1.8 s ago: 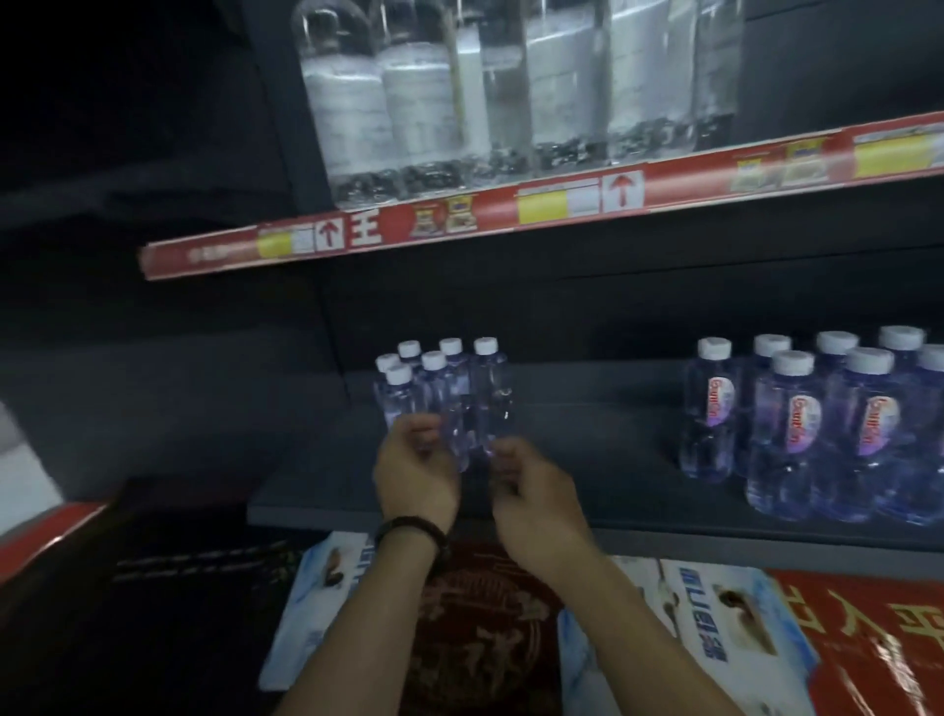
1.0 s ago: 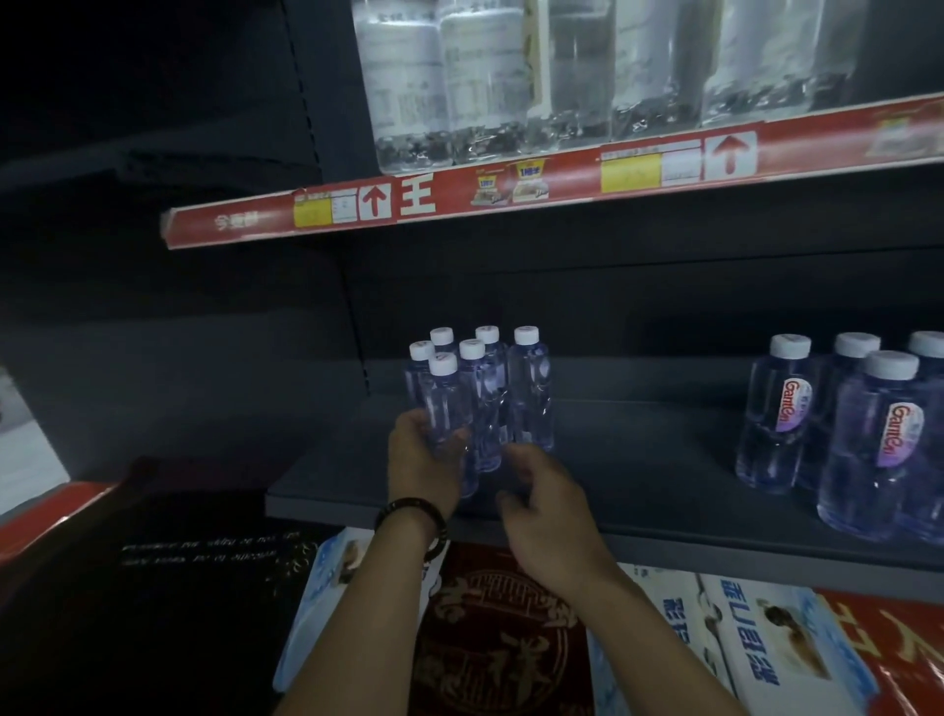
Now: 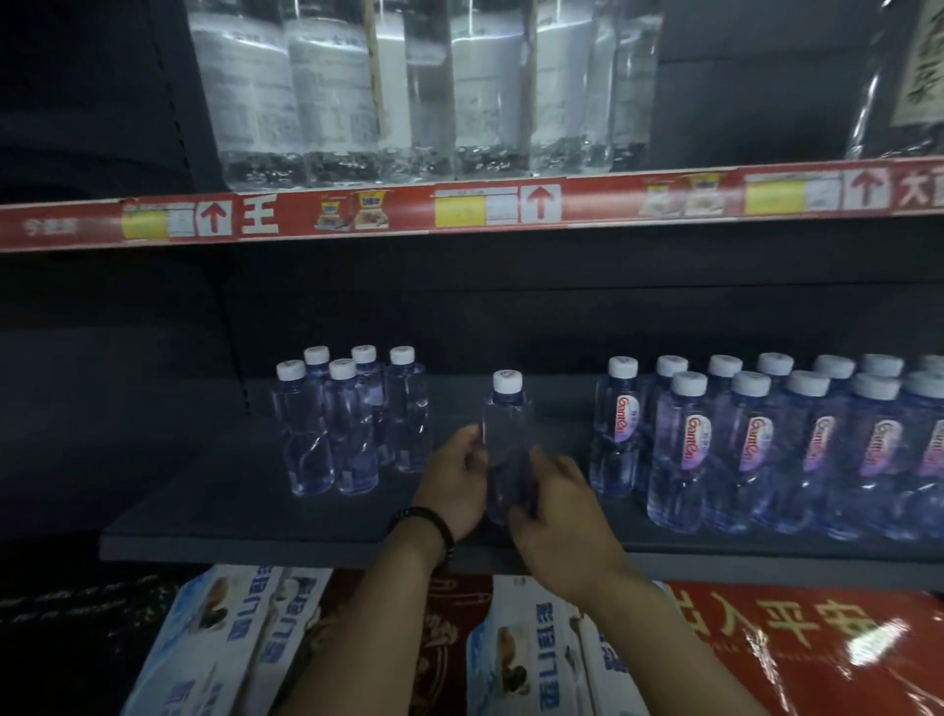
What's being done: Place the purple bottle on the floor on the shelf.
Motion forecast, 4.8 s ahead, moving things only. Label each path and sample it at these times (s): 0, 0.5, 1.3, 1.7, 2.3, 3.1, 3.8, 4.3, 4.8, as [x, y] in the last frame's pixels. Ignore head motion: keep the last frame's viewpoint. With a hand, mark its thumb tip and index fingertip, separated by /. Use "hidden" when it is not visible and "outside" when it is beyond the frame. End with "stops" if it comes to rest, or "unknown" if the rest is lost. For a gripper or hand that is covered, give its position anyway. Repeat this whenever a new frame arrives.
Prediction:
purple Ganten water bottle: [507, 447] [554, 445] [614, 448] [631, 447] stops
purple Ganten water bottle: [409, 410] [409, 410] [409, 410] [409, 410] [409, 410] [404, 406] [478, 437] [542, 428] [563, 420]
left hand: [479, 446]/[507, 435] [544, 451]/[536, 450] [588, 459]/[592, 446] [607, 460]/[613, 447] [513, 454]/[529, 439] [410, 441]/[399, 416] [467, 454]/[482, 428] [517, 447]/[535, 436] [538, 435]/[553, 425]
right hand: [516, 505]/[506, 481] [547, 534]/[545, 464] [594, 542]/[609, 474] [609, 548]/[620, 480] [548, 491]/[535, 470] [421, 454]/[402, 426] [495, 512]/[476, 465] [524, 526]/[545, 448] [526, 527]/[553, 449]

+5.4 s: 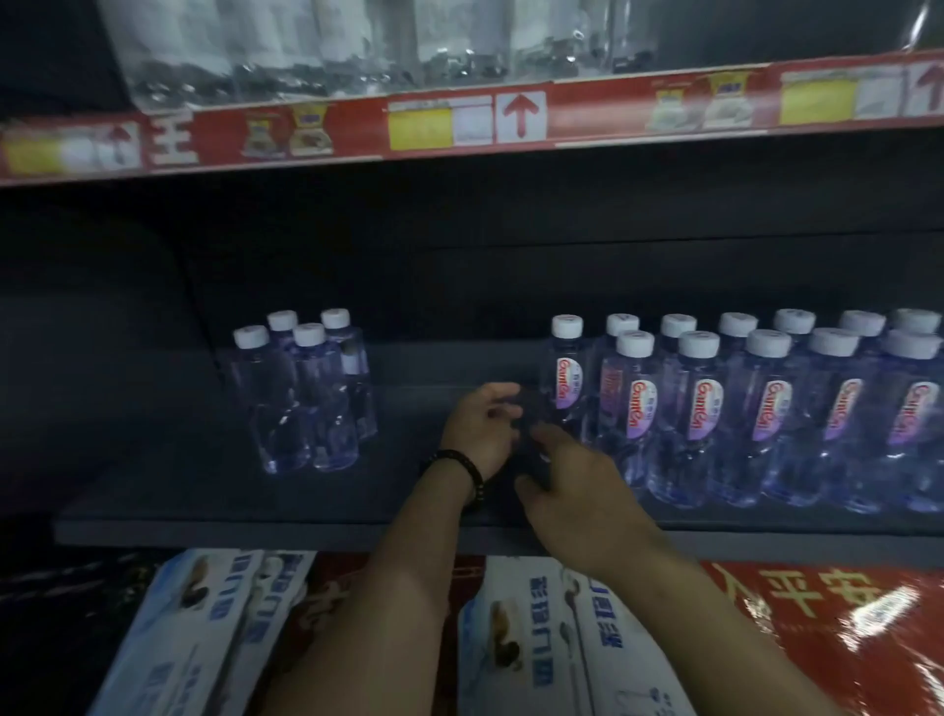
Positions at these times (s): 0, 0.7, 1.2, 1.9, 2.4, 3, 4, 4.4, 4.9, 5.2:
purple Ganten water bottle: [323, 399] [320, 400] [336, 404] [454, 418] [564, 421] stops
purple Ganten water bottle: [270, 400] [270, 400] [270, 400] [270, 400] [270, 400] [270, 400] [271, 399] [302, 404] [365, 409] [406, 408]
left hand: [505, 414]/[524, 394] [267, 443]/[276, 398] [302, 449]/[311, 401] [429, 424]/[443, 403] [534, 433]/[551, 405] [492, 418]/[505, 401] [266, 436]/[267, 410] [284, 445]/[305, 417] [358, 440]/[349, 432] [395, 433]/[392, 400]
right hand: [526, 477]/[516, 448] [310, 441]/[308, 408] [346, 472]/[313, 426] [462, 531]/[454, 435] [549, 539]/[561, 434] [530, 486]/[530, 437] [289, 471]/[266, 434] [281, 478]/[272, 438] [350, 483]/[346, 432] [397, 494]/[407, 417]

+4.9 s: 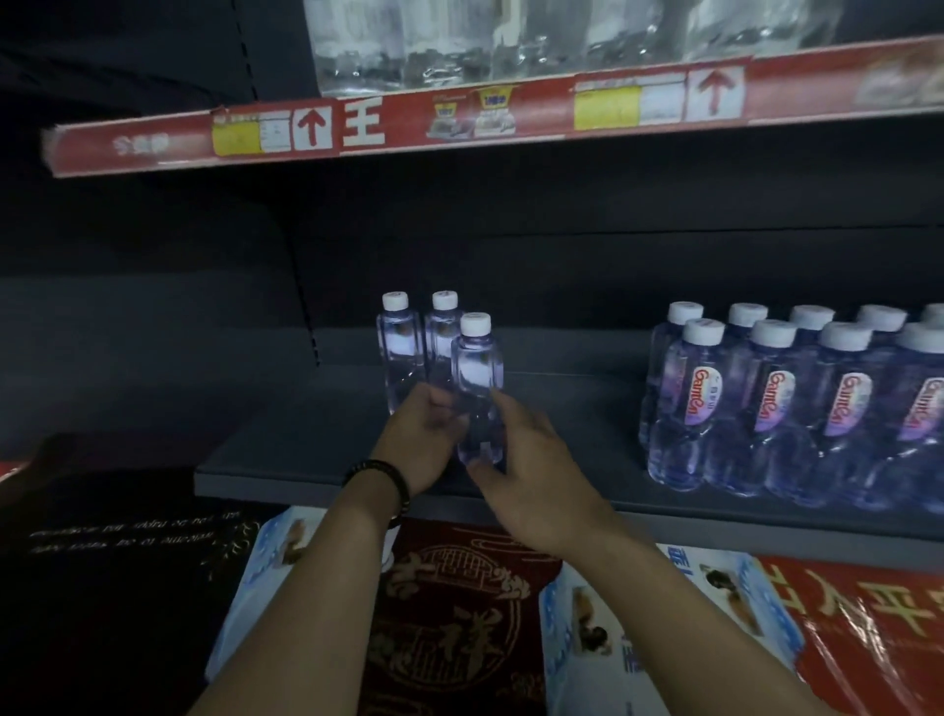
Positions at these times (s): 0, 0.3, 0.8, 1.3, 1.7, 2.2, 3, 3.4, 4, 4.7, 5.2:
purple Ganten water bottle: [478, 388] [517, 390] [564, 383] [586, 378] [615, 373] stops
purple Ganten water bottle: [444, 351] [444, 351] [444, 351] [444, 351] [444, 351] [444, 351] [445, 353] [485, 378] [567, 402] [632, 399] [629, 400]
left hand: [471, 417]/[461, 410] [507, 413]/[503, 381] [540, 397]/[557, 384] [570, 395]/[565, 396] [581, 394]/[601, 371] [577, 395]/[600, 377] [438, 401]/[436, 354] [467, 409]/[479, 379] [539, 410]/[564, 399] [608, 411]/[627, 394] [514, 390]/[524, 376]
right hand: [475, 456]/[470, 408] [518, 470]/[523, 398] [549, 476]/[549, 426] [559, 478]/[581, 415] [568, 472]/[604, 406] [582, 477]/[604, 413] [451, 406]/[436, 380] [490, 436]/[485, 404] [567, 507]/[569, 417] [593, 523]/[629, 419] [569, 484]/[582, 426]

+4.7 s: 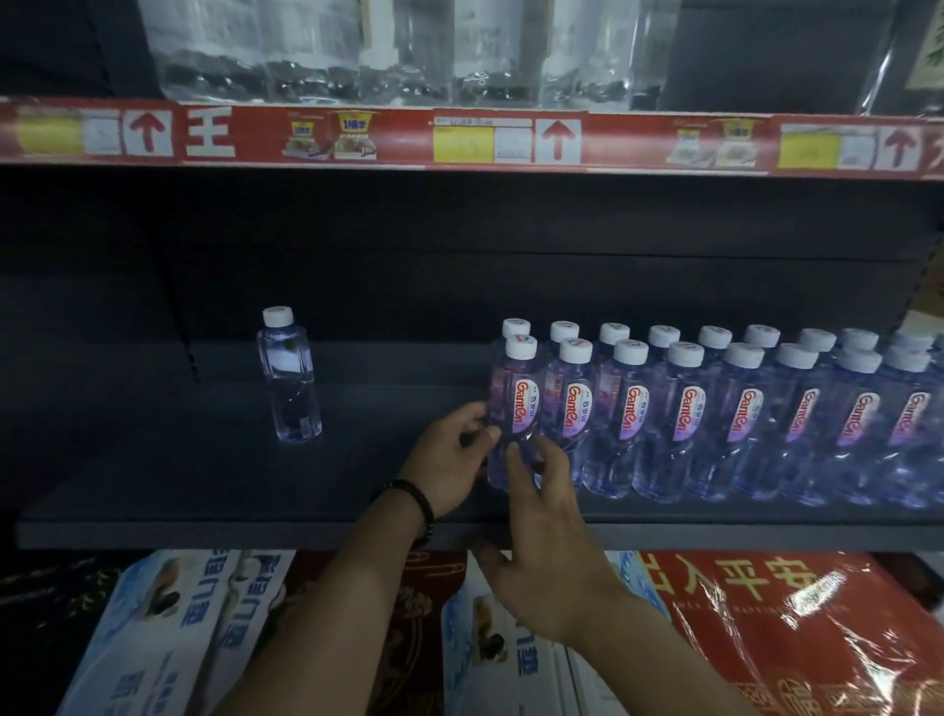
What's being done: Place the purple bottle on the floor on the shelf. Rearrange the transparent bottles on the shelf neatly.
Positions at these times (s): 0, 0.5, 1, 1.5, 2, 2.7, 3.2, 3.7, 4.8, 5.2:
purple Ganten water bottle: [289, 376] [289, 376] [282, 373] [306, 381] [392, 403] [460, 412] [476, 418] [476, 418] hidden hidden
left hand: [495, 426]/[512, 409] [405, 408]/[415, 394] [278, 428]/[272, 390] [307, 410]/[294, 384] [378, 404]/[402, 393] [445, 423]/[469, 406] [446, 432]/[443, 399] [602, 164]/[618, 144] [640, 65]/[669, 3] [665, 62]/[686, 6]
right hand: [477, 539]/[511, 434] [454, 502]/[468, 443] [305, 441]/[291, 416] [323, 438]/[297, 411] [386, 502]/[389, 412] [431, 518]/[464, 421] [482, 509]/[475, 442] [732, 260]/[716, 181] [653, 44]/[624, 30] [674, 38]/[691, 20]

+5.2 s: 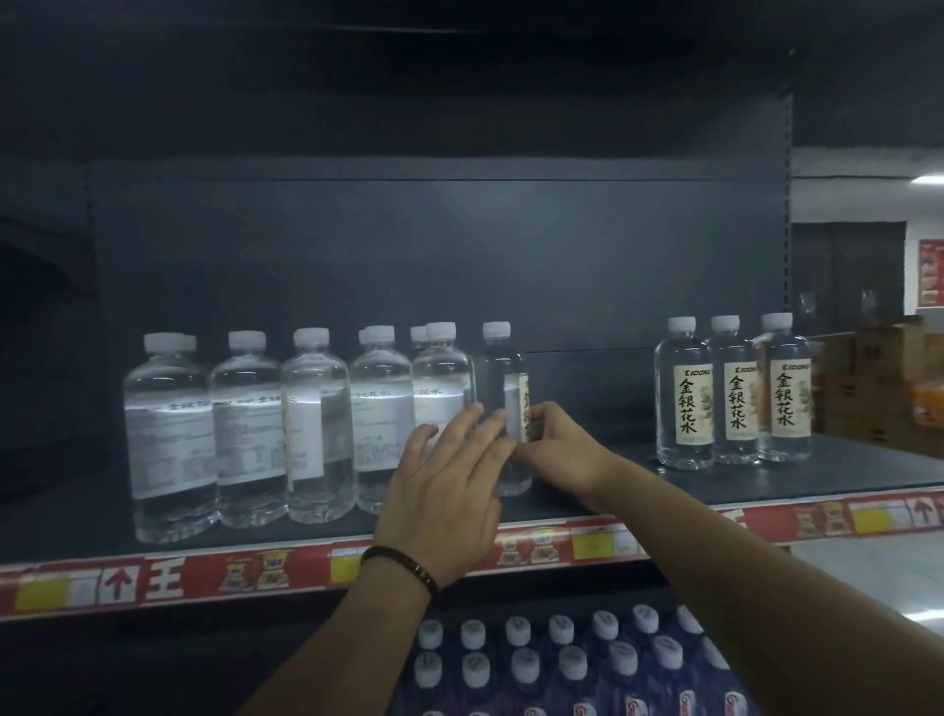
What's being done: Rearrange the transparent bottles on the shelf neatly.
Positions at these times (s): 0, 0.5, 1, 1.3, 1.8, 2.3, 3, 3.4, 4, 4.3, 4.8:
clear bottle with cream label: [503, 409] [508, 409] [644, 409] [746, 406] [828, 399] [835, 397] stops
clear bottle with cream label: [443, 409] [443, 409] [443, 409] [443, 409] [443, 409] [443, 409] [443, 409] [445, 416] [498, 415] [546, 414] [676, 408]
left hand: [484, 494]/[500, 444] [482, 494]/[494, 446] [634, 454]/[617, 396] [725, 449]/[710, 409] [788, 451]/[788, 400] [809, 473]/[798, 418] [473, 488]/[477, 435] [436, 489]/[416, 410] [495, 471]/[481, 429] [525, 454]/[546, 436] [656, 438]/[674, 431]
right hand: [500, 451]/[516, 424] [486, 463]/[514, 428] [627, 465]/[655, 430] [723, 463]/[757, 429] [811, 457]/[840, 423] [813, 453]/[836, 430] [550, 455]/[548, 442] [460, 465]/[452, 436] [513, 456]/[533, 425] [553, 462]/[578, 418] [671, 456]/[709, 413]

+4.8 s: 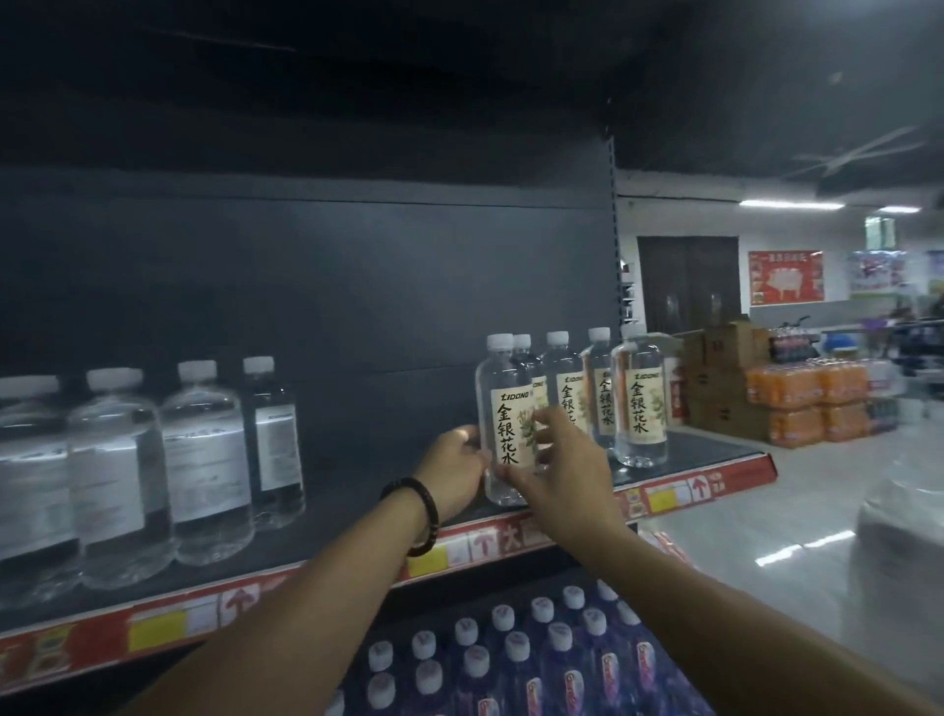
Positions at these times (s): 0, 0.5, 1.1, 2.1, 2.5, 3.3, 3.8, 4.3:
clear bottle with cream label: [507, 421] [585, 406] [591, 403] stops
clear bottle with cream label: [271, 443] [271, 443] [271, 443] [265, 442] [309, 439] [459, 427] [541, 412] [551, 409]
left hand: [488, 450]/[504, 442] [563, 447]/[572, 429] [545, 454]/[560, 434] [229, 521]/[251, 479] [240, 516]/[259, 471] [439, 448]/[431, 423] [520, 437]/[523, 429] [519, 440]/[517, 425]
right hand: [497, 467]/[526, 425] [578, 450]/[604, 422] [586, 441]/[612, 415] [273, 484]/[270, 470] [258, 504]/[312, 455] [447, 488]/[480, 434] [536, 469]/[562, 422] [550, 466]/[571, 431]

